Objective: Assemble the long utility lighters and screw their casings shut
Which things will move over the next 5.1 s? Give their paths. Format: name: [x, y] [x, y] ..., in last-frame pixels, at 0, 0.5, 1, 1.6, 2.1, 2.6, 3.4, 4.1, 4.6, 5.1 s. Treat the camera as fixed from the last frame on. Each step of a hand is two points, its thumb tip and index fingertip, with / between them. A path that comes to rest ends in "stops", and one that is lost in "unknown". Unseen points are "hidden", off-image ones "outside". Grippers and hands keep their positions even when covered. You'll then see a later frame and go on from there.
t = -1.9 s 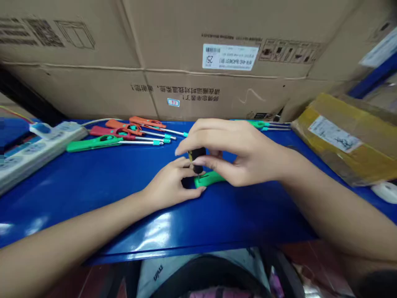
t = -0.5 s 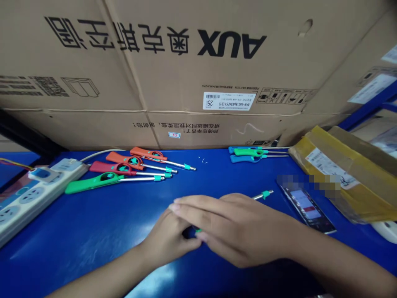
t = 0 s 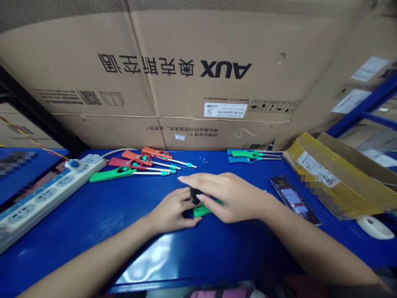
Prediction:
black and yellow screwdriver: [195, 196] [200, 196] [200, 199] [200, 205] [199, 204] [202, 202] [203, 205] [201, 203] [218, 177] [211, 179]
green utility lighter: [206, 209] [211, 210] [215, 210] [212, 210] [215, 210] [215, 210] [214, 205] [206, 215] [203, 213] [200, 203]
left hand: [198, 217]/[202, 210] [200, 218]/[200, 212] [205, 219]/[205, 210] [204, 218]/[202, 211] [205, 220]/[205, 209] [205, 219]/[204, 210] [203, 216]/[202, 208] [204, 218]/[202, 211] [180, 224]/[184, 209] [200, 213]/[198, 203]
right hand: [200, 200]/[181, 187] [202, 200]/[189, 188] [206, 198]/[194, 187] [198, 208]/[194, 197] [206, 199]/[193, 191] [207, 200]/[193, 190] [200, 213]/[195, 201] [190, 212]/[204, 200] [223, 174]/[226, 168] [227, 181]/[217, 176]

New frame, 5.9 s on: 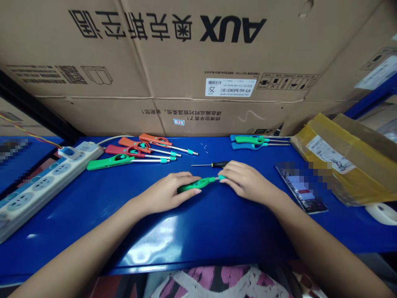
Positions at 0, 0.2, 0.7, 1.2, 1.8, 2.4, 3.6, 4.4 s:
green utility lighter: [203, 182] [205, 187] [206, 186] [202, 195] [200, 195] [199, 200] [201, 195] [205, 183]
left hand: [200, 192]/[208, 182] [204, 195]/[214, 187] [202, 191]/[211, 189] [208, 200]/[201, 202] [205, 200]/[199, 205] [205, 204]/[194, 213] [203, 201]/[200, 204] [201, 193]/[200, 184]
right hand: [222, 180]/[218, 180] [216, 187]/[213, 186] [218, 187]/[215, 182] [212, 193]/[208, 193] [211, 194]/[207, 192] [214, 198]/[208, 201] [212, 195]/[210, 196] [221, 179]/[220, 175]

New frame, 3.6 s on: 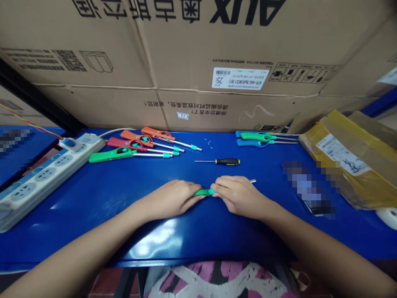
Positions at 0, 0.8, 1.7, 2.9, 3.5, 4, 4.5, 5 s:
green utility lighter: [205, 192] [209, 179] [211, 187] [231, 159] [252, 149] [253, 148] [262, 149] [262, 149]
green utility lighter: [118, 154] [118, 154] [118, 154] [118, 154] [122, 152] [121, 167] [154, 191] [215, 193]
left hand: [206, 199]/[202, 201] [205, 190]/[203, 180] [204, 193]/[205, 181] [175, 171]/[177, 166] [111, 157]/[115, 151] [103, 170]/[119, 165] [134, 192]/[153, 184] [203, 200]/[209, 188]
right hand: [215, 192]/[213, 193] [226, 177]/[224, 172] [222, 188]/[216, 183] [235, 162]/[229, 156] [255, 151]/[248, 146] [250, 153]/[243, 146] [222, 180]/[218, 172] [224, 202]/[232, 191]

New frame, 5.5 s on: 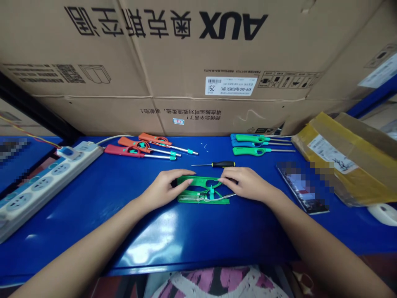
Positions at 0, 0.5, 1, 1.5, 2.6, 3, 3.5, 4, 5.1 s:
green utility lighter: [205, 197] [204, 198] [205, 199] [204, 197] [206, 198] [209, 202] [209, 198] [213, 207] [213, 207]
lighter fuel tank and metal tube assembly: [217, 198] [215, 199] [216, 199] [212, 196] [213, 195] [216, 194] [218, 185] stops
teal lighter trigger: [212, 193] [212, 193] [216, 187] hidden hidden hidden [222, 180] [223, 179] [235, 170]
left hand: [191, 182]/[195, 176] [193, 205]/[194, 195] [196, 204]/[196, 199] [199, 201]/[197, 197] [200, 202]/[206, 193] [200, 204]/[206, 198] [200, 214]/[197, 200] [194, 189]/[199, 189] [197, 191]/[201, 186]
right hand: [220, 180]/[223, 184] [216, 190]/[213, 180] [216, 186]/[215, 185] [212, 195]/[214, 194] [214, 190]/[216, 195] [218, 182]/[215, 178] [229, 186]/[233, 186] [224, 177]/[235, 180] [236, 172]/[229, 170]

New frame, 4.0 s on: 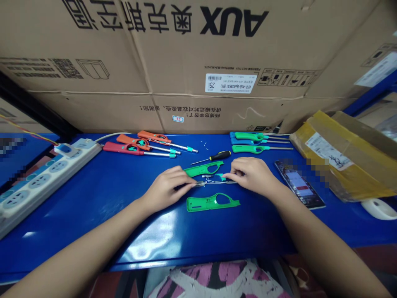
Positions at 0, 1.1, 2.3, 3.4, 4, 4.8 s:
green utility lighter: [213, 203] [213, 203] [213, 204] [208, 188] [206, 185] [206, 183]
lighter fuel tank and metal tube assembly: [217, 182] [218, 183] [221, 194] [218, 186] [217, 185] [217, 183]
teal lighter trigger: [222, 176] [234, 167] [239, 183] [236, 180] [237, 183] [238, 183]
left hand: [194, 186]/[198, 186] [197, 188]/[200, 183] [203, 216]/[208, 208] [195, 195]/[198, 192] [193, 193]/[197, 190] [193, 190]/[198, 187]
right hand: [223, 174]/[234, 177] [235, 169]/[229, 167] [232, 192]/[234, 190] [232, 181]/[231, 185] [230, 183]/[228, 187] [228, 182]/[226, 187]

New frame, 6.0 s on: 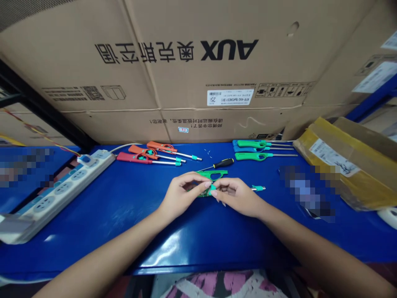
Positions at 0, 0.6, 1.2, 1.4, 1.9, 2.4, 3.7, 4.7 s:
green utility lighter: [203, 191] [201, 194] [202, 195] [202, 197] hidden hidden [213, 192] [211, 192]
left hand: [211, 186]/[210, 185] [213, 194]/[217, 185] [218, 200]/[216, 194] [219, 202]/[217, 195] [222, 201]/[218, 198] [217, 191]/[214, 197] [213, 189]/[211, 197] [207, 189]/[209, 186]
right hand: [209, 196]/[213, 198] [208, 203]/[207, 197] [213, 193]/[210, 183] [214, 193]/[213, 190] [215, 188]/[212, 183] [213, 195]/[204, 183] [217, 192]/[213, 187] [221, 192]/[216, 189]

